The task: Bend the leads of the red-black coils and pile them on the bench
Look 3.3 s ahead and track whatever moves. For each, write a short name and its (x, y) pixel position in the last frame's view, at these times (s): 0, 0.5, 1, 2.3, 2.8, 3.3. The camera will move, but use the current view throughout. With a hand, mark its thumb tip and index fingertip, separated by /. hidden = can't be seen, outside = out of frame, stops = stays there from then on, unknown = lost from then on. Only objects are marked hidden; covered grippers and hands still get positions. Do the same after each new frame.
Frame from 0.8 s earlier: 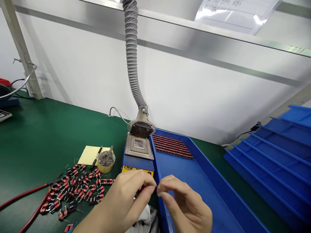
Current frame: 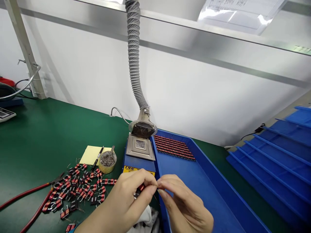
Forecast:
red-black coil: (141, 189) (142, 191) (143, 194) (141, 187) (148, 174) (135, 179)
left hand: (153, 183)/(157, 194) (153, 184)/(158, 195) (153, 185)/(158, 196) (157, 186)/(156, 197) (154, 183)/(158, 163) (127, 147)/(126, 153)
right hand: (158, 189)/(158, 187) (170, 187)/(166, 205) (172, 182)/(168, 202) (185, 179)/(181, 190) (152, 177)/(147, 166) (138, 178)/(139, 176)

